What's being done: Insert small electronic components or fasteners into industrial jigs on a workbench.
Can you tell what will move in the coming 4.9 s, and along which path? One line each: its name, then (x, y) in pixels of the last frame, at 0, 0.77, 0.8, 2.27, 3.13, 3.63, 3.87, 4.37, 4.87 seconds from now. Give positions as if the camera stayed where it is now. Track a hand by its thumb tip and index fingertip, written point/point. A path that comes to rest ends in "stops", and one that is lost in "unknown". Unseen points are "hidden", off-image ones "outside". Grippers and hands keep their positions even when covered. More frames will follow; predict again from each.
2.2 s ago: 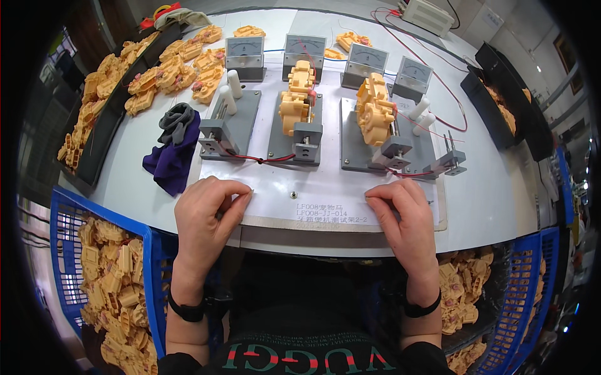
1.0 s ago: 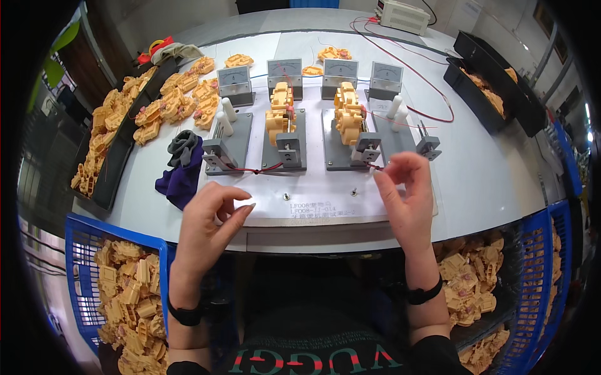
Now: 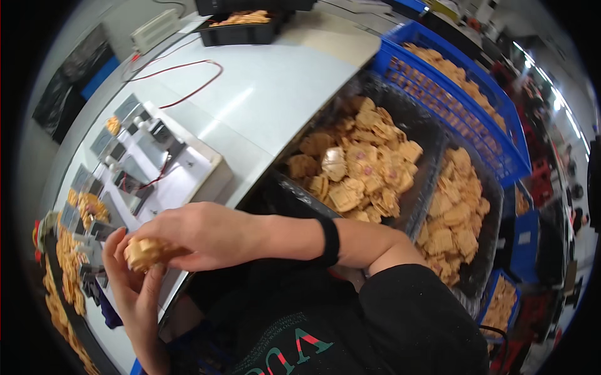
left hand: (155, 266)/(123, 228) (134, 283)/(127, 277) (134, 283)/(127, 276) (141, 284)/(136, 284) stops
right hand: (174, 273)/(136, 235) (327, 135)/(326, 126) (282, 140)/(274, 131) (155, 259)/(146, 256) (153, 259)/(145, 254) (152, 259)/(145, 254) stops

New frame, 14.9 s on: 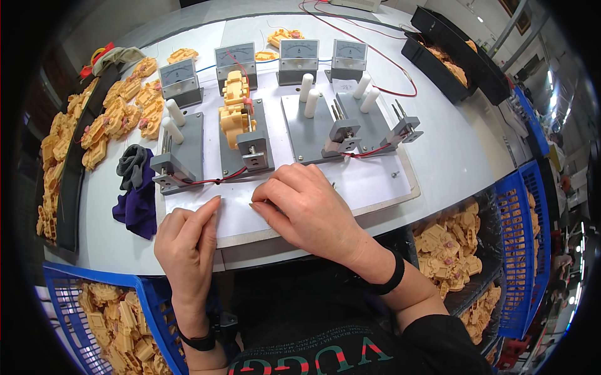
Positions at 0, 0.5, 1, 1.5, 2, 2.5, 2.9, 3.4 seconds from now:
left hand: (213, 217)/(213, 200) (215, 217)/(214, 205) (216, 217)/(215, 207) (222, 218)/(222, 208) (225, 217)/(222, 208) unknown

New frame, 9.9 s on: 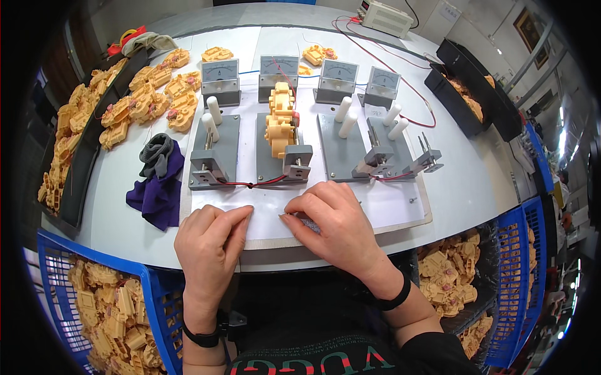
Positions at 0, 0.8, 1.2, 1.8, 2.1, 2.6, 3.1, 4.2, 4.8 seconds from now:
left hand: (243, 221)/(244, 211) (245, 223)/(245, 212) (244, 222)/(245, 212) (242, 220)/(244, 210) (243, 219)/(245, 209) (240, 219)/(243, 209) (225, 221)/(229, 208) (210, 250)/(208, 220) (219, 230)/(226, 216)

